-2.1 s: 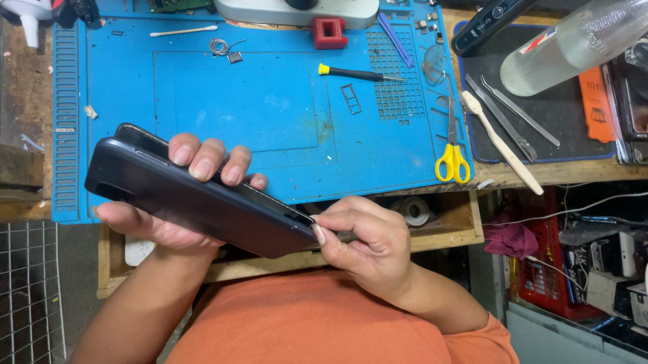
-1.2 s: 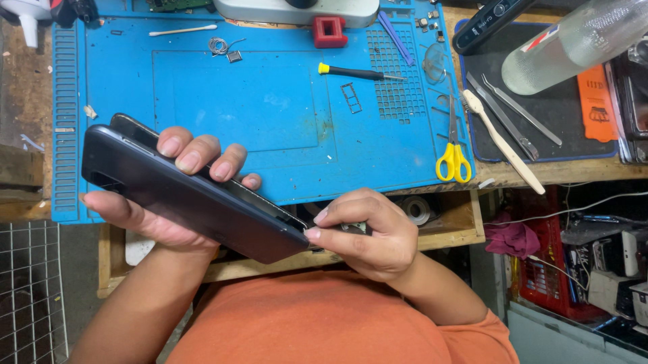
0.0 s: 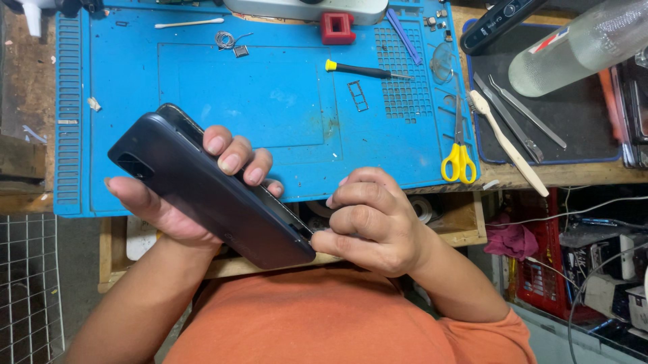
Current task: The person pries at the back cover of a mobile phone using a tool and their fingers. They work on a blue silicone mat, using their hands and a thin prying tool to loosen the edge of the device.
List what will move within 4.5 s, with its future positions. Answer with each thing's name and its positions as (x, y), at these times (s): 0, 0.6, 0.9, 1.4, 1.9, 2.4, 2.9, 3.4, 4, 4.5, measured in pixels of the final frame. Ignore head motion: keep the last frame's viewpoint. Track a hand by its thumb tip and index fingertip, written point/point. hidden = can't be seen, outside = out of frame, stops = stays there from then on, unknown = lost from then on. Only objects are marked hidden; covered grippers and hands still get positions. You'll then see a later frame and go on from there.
left hand: (104, 191)/(210, 163) (95, 187)/(193, 157) (97, 190)/(196, 160) (108, 196)/(210, 166) (108, 197)/(213, 167) (90, 191)/(190, 162) (91, 197)/(187, 164) (96, 206)/(190, 165) (98, 205)/(189, 168) (93, 201)/(185, 164)
right hand: (322, 245)/(316, 238) (327, 249)/(324, 242) (318, 245)/(320, 244) (314, 236)/(320, 245) (317, 243)/(317, 240) (314, 237)/(320, 236) (322, 246)/(322, 224) (319, 242)/(329, 232) (321, 246)/(326, 230) (323, 242)/(324, 225)

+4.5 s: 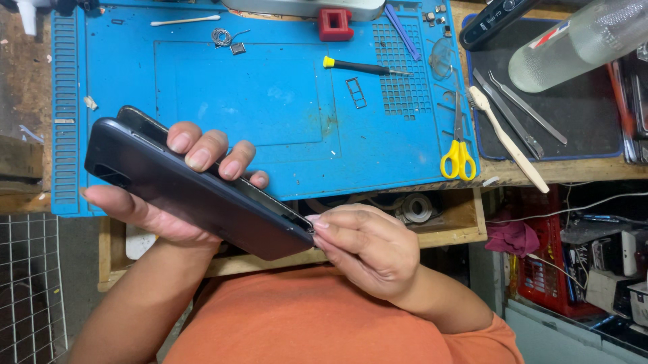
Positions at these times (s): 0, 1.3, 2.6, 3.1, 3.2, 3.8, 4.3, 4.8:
dark blue smartphone: (198, 188) (202, 193) (208, 199) stops
left hand: (86, 202)/(179, 164) (98, 228)/(189, 175) (109, 233)/(201, 178) (100, 232)/(197, 186) (99, 232)/(197, 186) (103, 230)/(205, 184) (99, 226)/(196, 179) (107, 223)/(211, 181)
right hand: (319, 241)/(320, 225) (326, 230)/(320, 217) (322, 230)/(330, 222) (330, 239)/(330, 239) (330, 239)/(330, 241) (354, 233)/(346, 236) (326, 240)/(325, 233) (324, 240)/(322, 230)

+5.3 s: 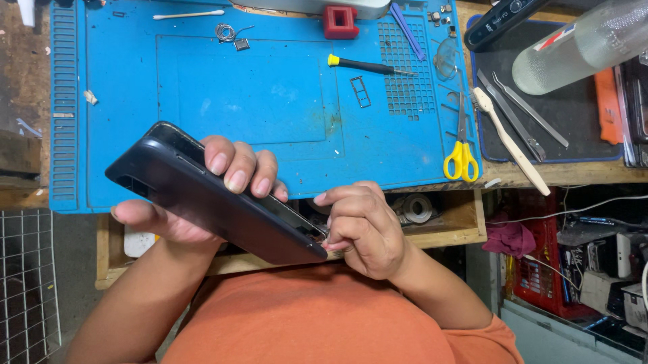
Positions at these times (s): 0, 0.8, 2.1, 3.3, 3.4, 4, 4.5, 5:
dark blue smartphone: (216, 198) (216, 196) (217, 193) (216, 202) (219, 206) (227, 246) (269, 236) (280, 236)
left hand: (113, 219)/(217, 177) (116, 218)/(213, 174) (117, 204)/(218, 167) (121, 226)/(236, 176) (129, 233)/(244, 181) (174, 309)/(294, 230) (248, 301)/(311, 222) (276, 292)/(322, 212)
right hand: (321, 236)/(334, 235) (325, 226)/(339, 225) (318, 245)/(336, 253) (404, 196)/(391, 186) (399, 194)/(393, 192) (349, 211)/(347, 198) (315, 228)/(300, 208) (328, 227)/(316, 205)

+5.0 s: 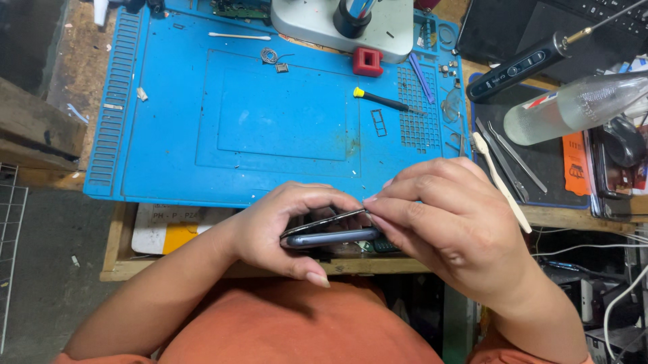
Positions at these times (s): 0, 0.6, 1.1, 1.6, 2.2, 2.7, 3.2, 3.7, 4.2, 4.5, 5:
left hand: (319, 285)/(359, 217) (327, 281)/(363, 219) (330, 280)/(362, 215) (325, 276)/(364, 215) (308, 263)/(357, 212) (315, 266)/(359, 211) (324, 272)/(362, 215) (332, 271)/(368, 216) (335, 276)/(361, 225) (337, 276)/(363, 226) (344, 281)/(359, 235)
right hand: (378, 227)/(375, 205) (384, 218)/(392, 199) (388, 219)/(383, 200) (373, 209)/(379, 197) (386, 179)/(377, 185) (380, 197)/(373, 189) (375, 211)/(378, 196) (374, 220)/(354, 198) (363, 226)/(350, 199) (360, 235)/(336, 210) (364, 245)/(344, 220)

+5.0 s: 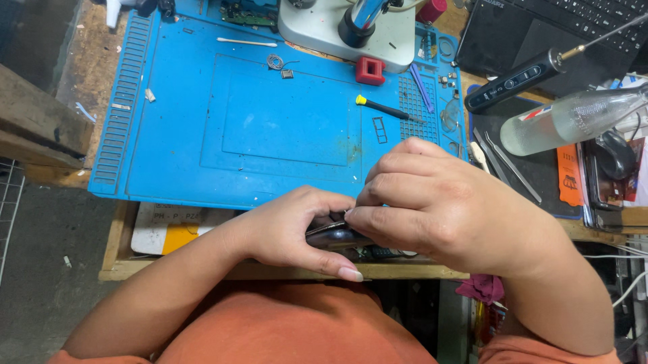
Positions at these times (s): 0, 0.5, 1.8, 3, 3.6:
dark blue smartphone: (339, 236) (338, 235) (347, 230) (335, 267) (339, 273)
left hand: (351, 281)/(364, 237) (350, 280)/(367, 241) (348, 276)/(368, 228) (329, 281)/(369, 232) (333, 284)/(366, 233)
right hand: (373, 244)/(355, 220) (364, 244)/(351, 216) (382, 226)/(374, 202) (384, 243)/(380, 225) (383, 228)/(371, 221)

